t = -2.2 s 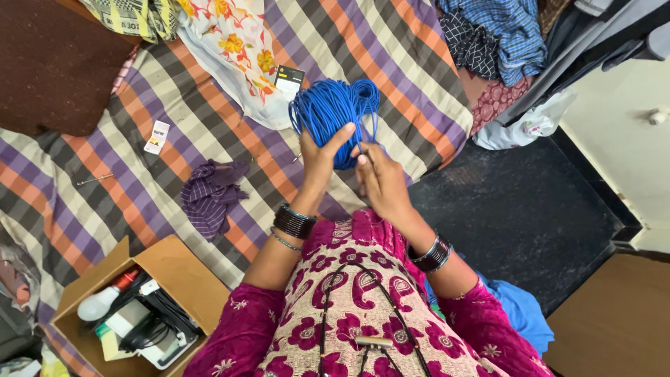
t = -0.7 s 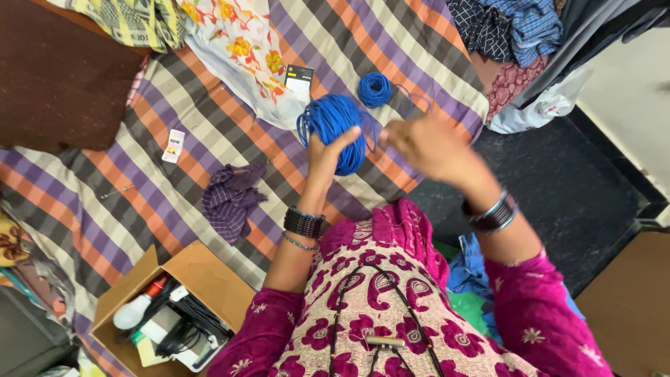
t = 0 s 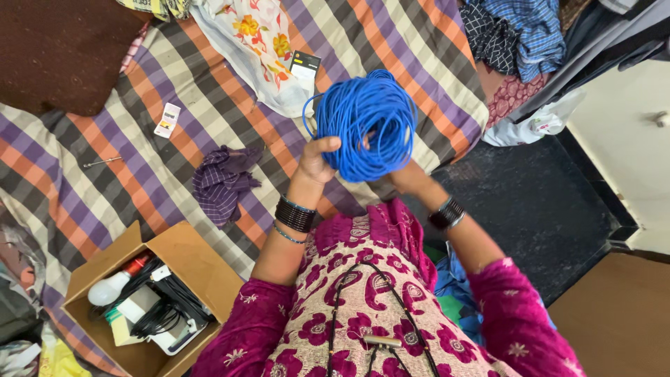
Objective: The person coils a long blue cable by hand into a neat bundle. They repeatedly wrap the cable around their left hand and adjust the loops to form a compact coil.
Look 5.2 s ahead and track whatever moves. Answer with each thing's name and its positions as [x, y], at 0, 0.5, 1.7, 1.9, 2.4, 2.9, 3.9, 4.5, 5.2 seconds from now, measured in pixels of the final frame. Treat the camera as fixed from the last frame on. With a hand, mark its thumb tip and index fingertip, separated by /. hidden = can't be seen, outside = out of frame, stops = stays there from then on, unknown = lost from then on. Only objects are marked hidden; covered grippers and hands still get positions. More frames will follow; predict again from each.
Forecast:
large blue cable coil: [365, 126] [370, 146] [369, 145] [363, 131] [360, 120] [335, 111] [349, 121] [344, 141] [346, 126]
left hand: [336, 143]/[358, 126] [380, 169]/[379, 144] [377, 174]/[376, 143] [388, 164]/[376, 126] [399, 162]/[370, 122] [324, 123]/[326, 108] [372, 143]/[364, 130] [314, 158]/[337, 130] [370, 149]/[362, 126]
right hand: [376, 168]/[367, 152] [414, 102]/[426, 97] [403, 99]/[416, 87] [393, 109]/[407, 115] [408, 125]/[411, 115] [348, 186]/[354, 193] [379, 145]/[382, 149] [376, 169]/[370, 161] [369, 147]/[375, 147]

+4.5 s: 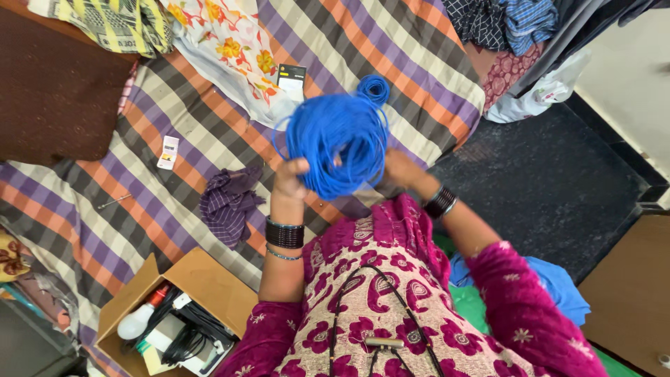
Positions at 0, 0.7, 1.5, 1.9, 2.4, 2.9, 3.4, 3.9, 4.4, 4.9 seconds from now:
large blue cable coil: [336, 145] [330, 132] [350, 164] [343, 156] [325, 129] [344, 153] [350, 166] [304, 133] [328, 153] [334, 156]
left hand: [304, 167]/[325, 136] [358, 150]/[348, 128] [331, 206]/[340, 143] [360, 186]/[356, 154] [328, 154]/[324, 128] [323, 196]/[331, 138] [356, 210]/[359, 172] [324, 151]/[316, 128] [306, 192]/[309, 144] [355, 183]/[351, 150]
right hand: [373, 167]/[367, 159] [354, 150]/[362, 149] [367, 148]/[366, 135] [383, 120]/[394, 117] [351, 186]/[352, 194] [357, 174]/[344, 160] [388, 111]/[394, 105] [344, 177]/[349, 187] [379, 160]/[376, 156] [384, 125]/[392, 118]

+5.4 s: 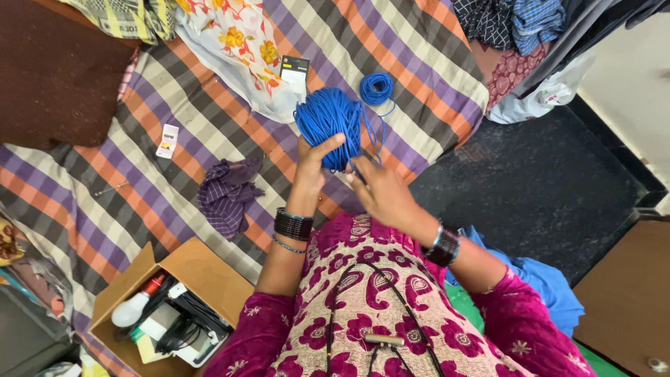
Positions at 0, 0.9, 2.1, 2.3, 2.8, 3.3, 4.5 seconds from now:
large blue cable coil: [329, 126] [367, 167] [356, 162] [354, 160] [317, 123] [332, 133] [316, 130]
left hand: [341, 138]/[334, 118] [362, 213]/[369, 169] [338, 206]/[356, 151] [358, 199]/[362, 161] [333, 142]/[322, 116] [309, 154]/[323, 129] [336, 129]/[324, 117]
right hand: [349, 179]/[349, 171] [385, 101]/[396, 89] [383, 132]/[384, 120] [384, 119]/[398, 99] [359, 162]/[349, 141] [373, 164]/[357, 158] [367, 180]/[356, 157]

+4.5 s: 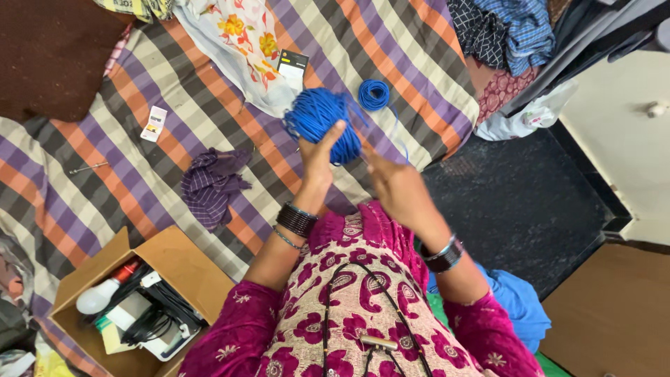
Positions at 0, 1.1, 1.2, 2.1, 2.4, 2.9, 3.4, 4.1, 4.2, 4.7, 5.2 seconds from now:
large blue cable coil: [322, 123] [345, 155] [353, 156] [318, 127] [349, 167] [327, 132] [346, 141] [350, 155] [347, 154] [308, 128] [341, 153]
left hand: [342, 123]/[329, 111] [340, 192]/[348, 144] [355, 197]/[357, 151] [285, 146]/[290, 114] [326, 189]/[340, 147] [337, 137]/[331, 121] [307, 148]/[331, 126] [361, 179]/[360, 152] [367, 179]/[359, 148] [320, 128]/[307, 115] [301, 164]/[329, 140]
right hand: [371, 174]/[362, 151] [398, 109]/[403, 99] [389, 103]/[401, 97] [340, 187]/[336, 180] [378, 136]/[382, 128] [347, 166]/[354, 157] [348, 181]/[339, 173] [365, 122]/[389, 127] [363, 129]/[385, 141] [352, 191]/[346, 178] [349, 174]/[345, 158]

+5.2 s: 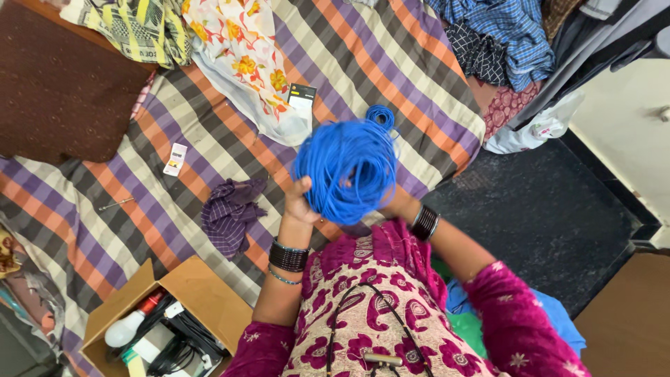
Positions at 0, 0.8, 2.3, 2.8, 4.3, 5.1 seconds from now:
large blue cable coil: [345, 171] [354, 150] [351, 189] [361, 205] [325, 160] [345, 179]
left hand: [306, 182]/[333, 159] [377, 164]/[364, 152] [293, 189]/[329, 163] [351, 217]/[361, 202] [291, 163]/[308, 147] [287, 188]/[319, 159]
right hand: [355, 191]/[350, 176] [379, 165]/[385, 157] [371, 213]/[363, 189] [389, 172]/[393, 167] [356, 205]/[366, 173] [388, 200]/[389, 197]

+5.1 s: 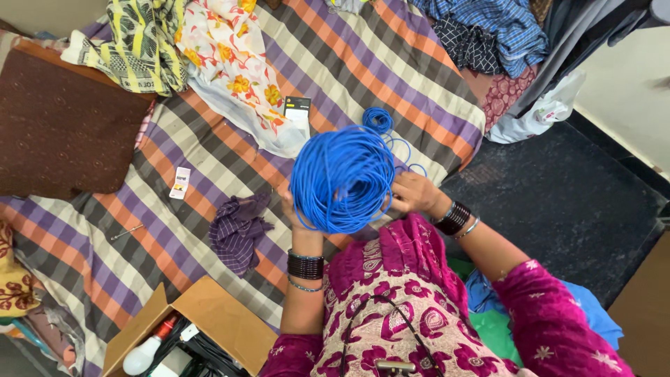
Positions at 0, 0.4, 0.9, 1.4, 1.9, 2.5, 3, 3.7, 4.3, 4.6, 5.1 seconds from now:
large blue cable coil: [342, 179] [329, 174] [347, 179] [364, 190] [359, 186] [340, 165] [306, 170] [303, 159] [342, 178] [352, 182] [337, 161]
left hand: [285, 193]/[314, 162] [264, 187]/[307, 154] [307, 193]/[327, 165] [357, 198]/[365, 184] [361, 191]/[363, 179] [359, 164]/[347, 158] [317, 159]/[307, 155] [291, 165]/[289, 152] [329, 208]/[334, 163] [354, 213]/[355, 174] [372, 181]/[347, 159]
right hand: [387, 196]/[388, 193] [377, 197]/[375, 192] [393, 151]/[396, 143] [398, 157]/[413, 156] [404, 169]/[398, 173] [367, 191]/[364, 156] [370, 219]/[361, 199] [395, 205]/[391, 203] [375, 136]/[385, 124] [379, 129]/[387, 104] [366, 160]/[373, 176]

